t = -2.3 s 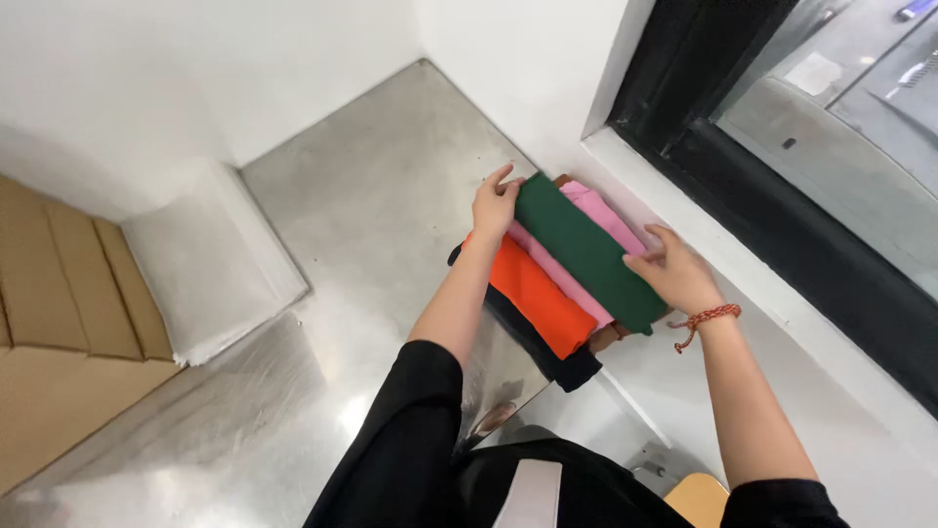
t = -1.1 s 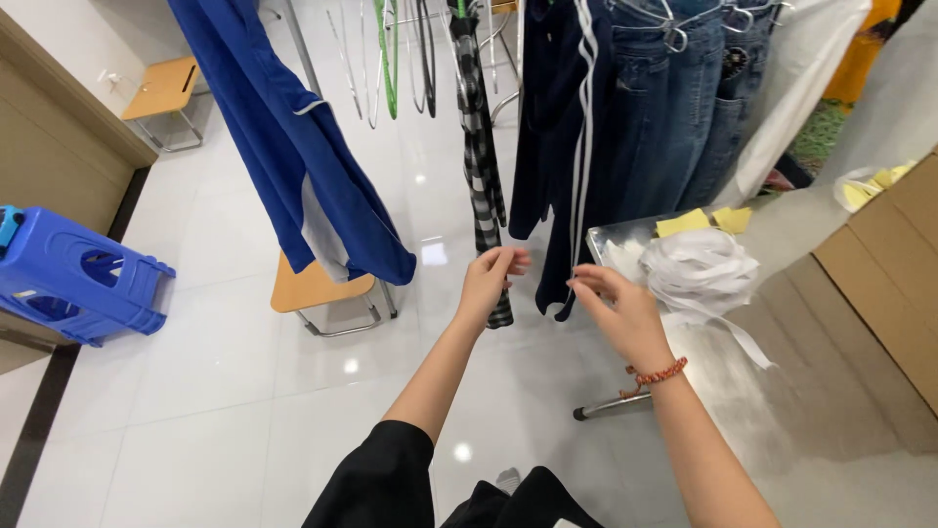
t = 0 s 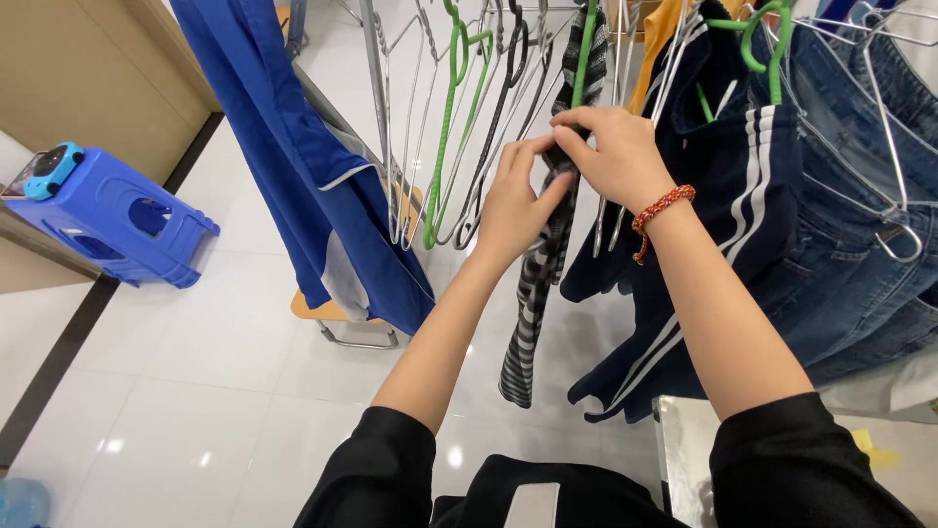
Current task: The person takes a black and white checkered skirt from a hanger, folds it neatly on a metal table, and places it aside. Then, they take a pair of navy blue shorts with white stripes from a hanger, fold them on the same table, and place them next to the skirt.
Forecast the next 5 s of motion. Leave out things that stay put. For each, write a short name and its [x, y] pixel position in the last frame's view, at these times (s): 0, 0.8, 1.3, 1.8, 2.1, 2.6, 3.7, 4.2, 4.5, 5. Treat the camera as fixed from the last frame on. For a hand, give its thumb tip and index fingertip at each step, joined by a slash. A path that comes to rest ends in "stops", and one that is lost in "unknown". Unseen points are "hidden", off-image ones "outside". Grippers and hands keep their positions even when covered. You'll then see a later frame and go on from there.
black and white checkered garment: [539, 264] [529, 270] [481, 332] [422, 474] [425, 521] outside outside outside outside outside
green plastic hanger: [585, 62] [565, 155] [587, 152] [502, 248] hidden hidden hidden hidden hidden hidden
left hand: [566, 176]/[555, 139] [509, 262]/[506, 258] [458, 235]/[468, 220] [392, 363]/[389, 356] [372, 426]/[370, 417] outside outside outside outside outside
right hand: [561, 126]/[551, 127] [566, 102]/[545, 122] [596, 87]/[562, 96] [566, 359]/[609, 321] outside/[495, 466] outside outside outside outside outside

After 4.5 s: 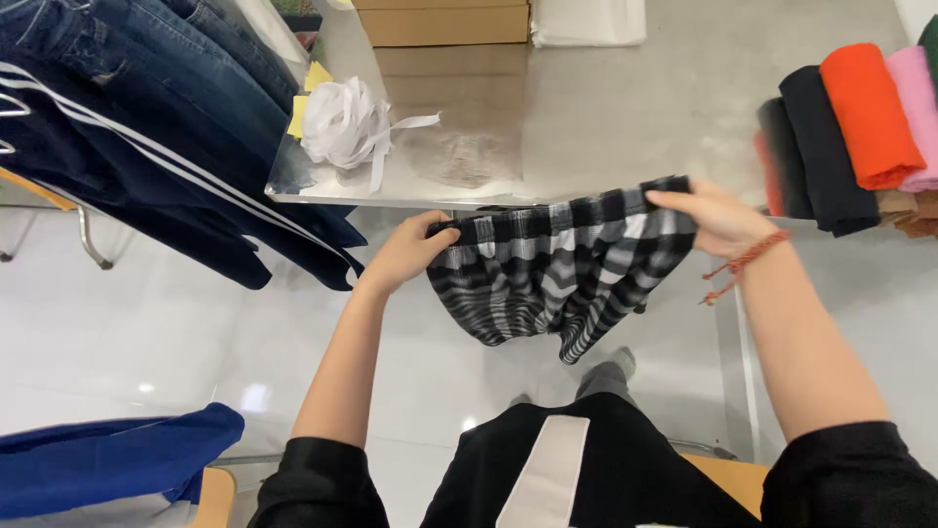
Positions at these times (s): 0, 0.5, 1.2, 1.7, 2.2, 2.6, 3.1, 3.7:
black and white checkered garment: [557, 271] [566, 261] [571, 249] [574, 282] [573, 265] [592, 236] [647, 240] [665, 251]
left hand: [455, 232]/[448, 245] [568, 193]/[562, 196] [573, 208]/[595, 204] [560, 240]/[550, 214] [586, 200]/[587, 183] [507, 277]/[526, 293] [595, 291]/[578, 259] [543, 284]/[539, 269]
right hand: [647, 198]/[640, 197] [581, 188]/[574, 170] [578, 227]/[600, 164] [614, 220]/[604, 180] [614, 211]/[615, 199] [620, 177]/[617, 159] [681, 174]/[677, 155] [762, 172]/[755, 152]

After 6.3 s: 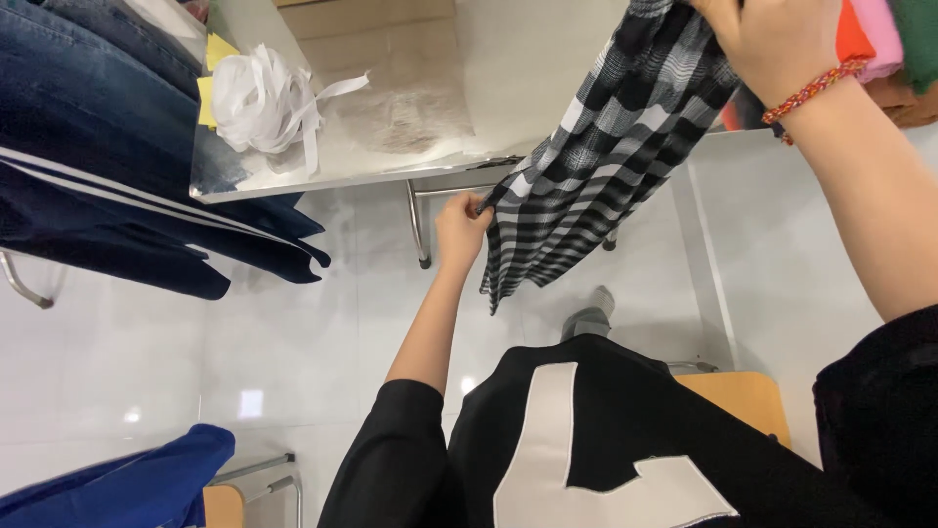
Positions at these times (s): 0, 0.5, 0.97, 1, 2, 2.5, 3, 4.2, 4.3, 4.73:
black and white checkered garment: [608, 154] [627, 62] outside outside outside outside [626, 19] [631, 11] [634, 10] [629, 35]
left hand: [488, 213]/[483, 214] [482, 101]/[482, 101] [521, 3]/[520, 6] [523, 1]/[521, 4] outside outside [609, 20]/outside outside outside outside

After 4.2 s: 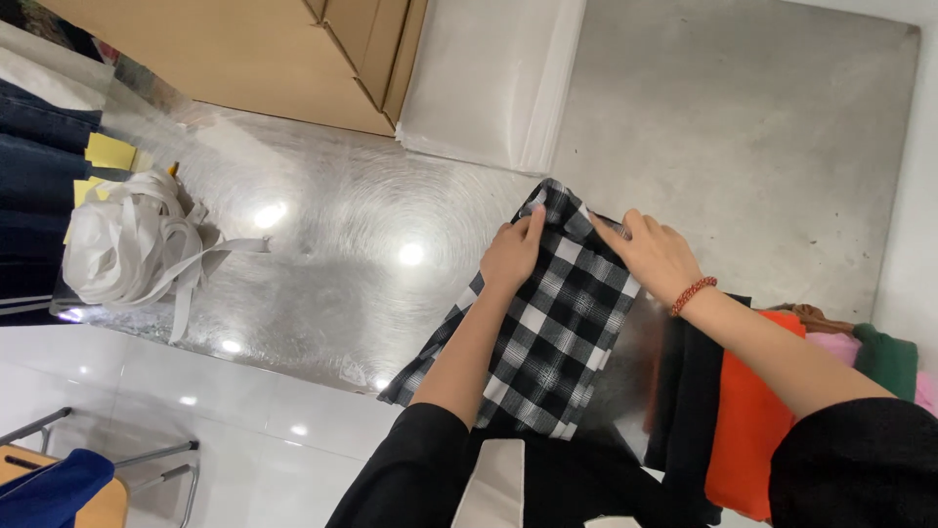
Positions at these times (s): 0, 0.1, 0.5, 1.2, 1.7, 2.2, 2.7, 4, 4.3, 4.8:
black and white checkered garment: [545, 315] [546, 321] [544, 325] [519, 344] [513, 353] [500, 364] [507, 355] [520, 370] [524, 374] [525, 366]
left hand: [547, 208]/[541, 222] [553, 207]/[538, 223] [539, 239]/[518, 226] [494, 264]/[522, 247] [489, 298]/[487, 294] [480, 304]/[489, 277] [493, 299]/[500, 267] [498, 319]/[497, 281] [500, 318]/[496, 286] [507, 322]/[506, 281]
right hand: [627, 247]/[595, 220] [628, 264]/[589, 241] [605, 264]/[611, 225] [582, 311]/[576, 303] [565, 318]/[578, 276] [562, 323]/[552, 295] [576, 399]/[584, 393] [571, 455]/[571, 453] [586, 469]/[589, 469] [598, 402]/[604, 401]

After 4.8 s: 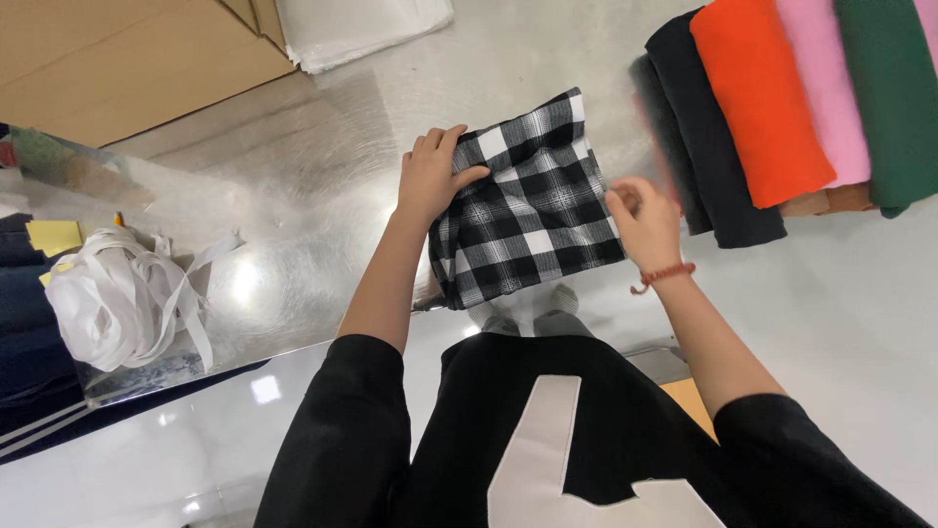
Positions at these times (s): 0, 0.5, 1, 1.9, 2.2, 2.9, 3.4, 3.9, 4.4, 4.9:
black and white checkered garment: [525, 202] [516, 198] [523, 204] [512, 237] [501, 237] [489, 250] [482, 238] [487, 245] [490, 216] [490, 184]
left hand: [485, 167]/[463, 132] [469, 141]/[461, 136] [478, 155]/[464, 141] [448, 228]/[465, 207] [444, 247]/[452, 223] [438, 235]/[429, 247] [396, 220]/[403, 224] [424, 244]/[412, 239] [409, 235]/[389, 217] [416, 249]/[405, 239]
right hand: [610, 196]/[615, 191] [582, 139]/[593, 140] [533, 143]/[527, 97] [542, 200]/[553, 181] [522, 205]/[518, 169] [511, 228]/[509, 204] [504, 196]/[497, 168] [501, 219]/[490, 180] [503, 153]/[498, 106] [551, 131]/[560, 97]

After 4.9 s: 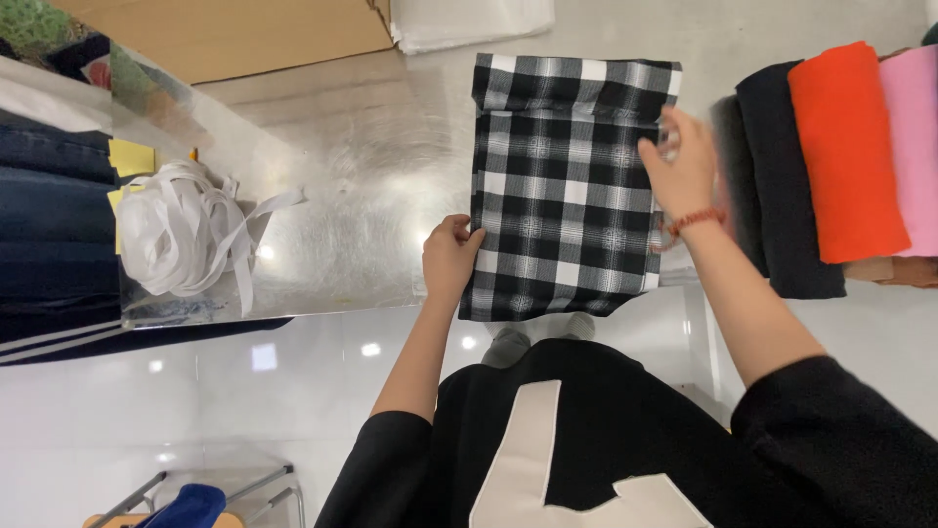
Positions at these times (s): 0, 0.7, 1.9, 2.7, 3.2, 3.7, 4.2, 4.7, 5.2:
black and white checkered garment: [567, 183] [565, 189] [568, 190] [565, 188] [557, 182] [551, 183] [568, 212] [564, 203] [552, 201]
left hand: [480, 232]/[470, 221] [487, 238]/[482, 239] [536, 258]/[527, 222] [533, 254]/[523, 218] [651, 186]/[647, 148] [619, 201]/[618, 176] [509, 152]/[481, 147] [499, 167]/[505, 153] [500, 134]/[489, 147]
right hand: [639, 143]/[656, 112] [637, 269]/[639, 277] [651, 209]/[661, 208] [671, 152]/[681, 145] [598, 124]/[601, 76] [605, 111]/[578, 88] [612, 189]/[586, 160] [536, 159]/[531, 112] [543, 172]/[529, 146]

